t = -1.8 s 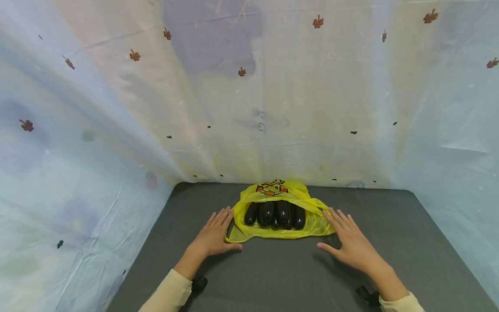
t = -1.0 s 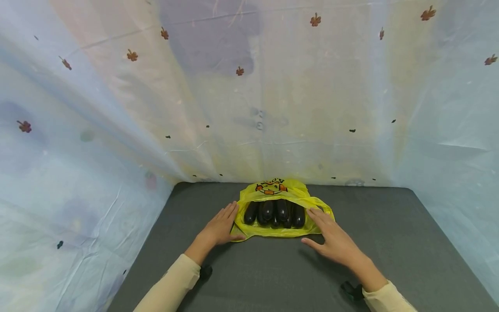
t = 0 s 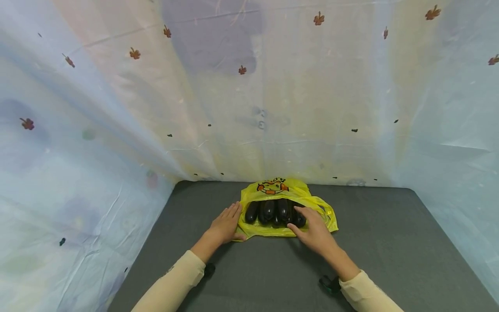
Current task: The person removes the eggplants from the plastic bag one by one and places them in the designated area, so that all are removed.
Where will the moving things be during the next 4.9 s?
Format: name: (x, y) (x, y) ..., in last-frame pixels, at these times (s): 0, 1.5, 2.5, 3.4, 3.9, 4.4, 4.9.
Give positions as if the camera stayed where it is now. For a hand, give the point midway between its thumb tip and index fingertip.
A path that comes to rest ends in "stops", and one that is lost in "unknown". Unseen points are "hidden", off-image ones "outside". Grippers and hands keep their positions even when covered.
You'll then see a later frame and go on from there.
dark purple eggplant: (284, 209) (284, 209) (287, 210) (297, 215) (304, 218) (314, 222) (322, 225)
right hand: (288, 218) (280, 213) (287, 216) (299, 224) (308, 229) (320, 233) (329, 238)

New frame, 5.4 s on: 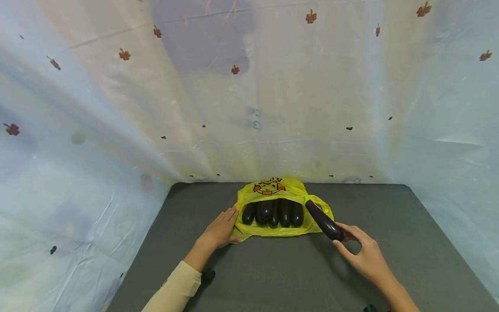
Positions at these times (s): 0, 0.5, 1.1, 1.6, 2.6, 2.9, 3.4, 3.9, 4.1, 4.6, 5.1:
dark purple eggplant: (324, 221) (332, 213) (337, 211) (334, 211) (331, 212) (332, 212) stops
right hand: (332, 235) (338, 227) (342, 222) (338, 222) (334, 224) (335, 224) (338, 224) (340, 222) (339, 221) (328, 219) (315, 221)

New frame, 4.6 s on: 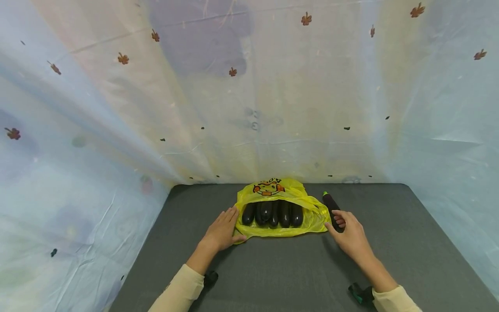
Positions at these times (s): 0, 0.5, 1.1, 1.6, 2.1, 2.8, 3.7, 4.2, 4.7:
right hand: (327, 219) (315, 221) (303, 222) (297, 220) (295, 218) (295, 218) (296, 226) (298, 220) (304, 221)

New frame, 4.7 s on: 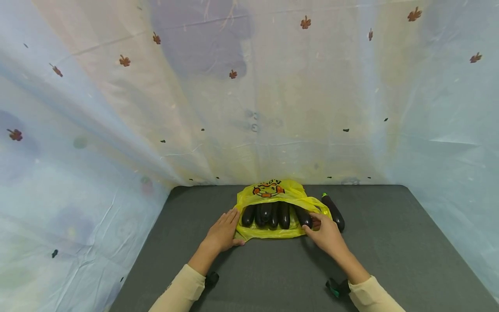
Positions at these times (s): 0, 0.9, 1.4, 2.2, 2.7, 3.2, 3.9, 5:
dark purple eggplant with green stem: (303, 217) (312, 219) (316, 222) (318, 221) (321, 219) (323, 215) (338, 206) (343, 211)
right hand: (304, 222) (317, 226) (324, 230) (328, 230) (332, 227) (334, 225) (347, 216) (350, 219)

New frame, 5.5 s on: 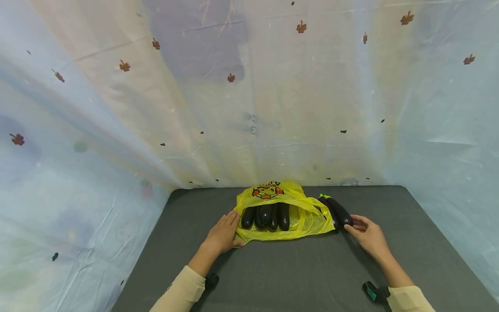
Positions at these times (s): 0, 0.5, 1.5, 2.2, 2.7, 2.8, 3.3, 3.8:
right hand: (346, 222) (344, 225) (346, 221) (333, 218) (318, 218) (314, 218) (297, 219) (288, 223)

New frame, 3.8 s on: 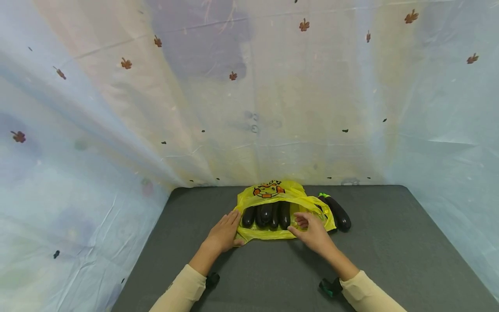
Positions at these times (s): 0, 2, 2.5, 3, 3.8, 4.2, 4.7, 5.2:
slender dark purple eggplant: (285, 216) (286, 215) (287, 215) (290, 214) (296, 216) (301, 219) (307, 221) (314, 223)
right hand: (289, 222) (284, 224) (288, 223) (292, 220) (301, 222) (307, 223) (316, 225) (327, 226)

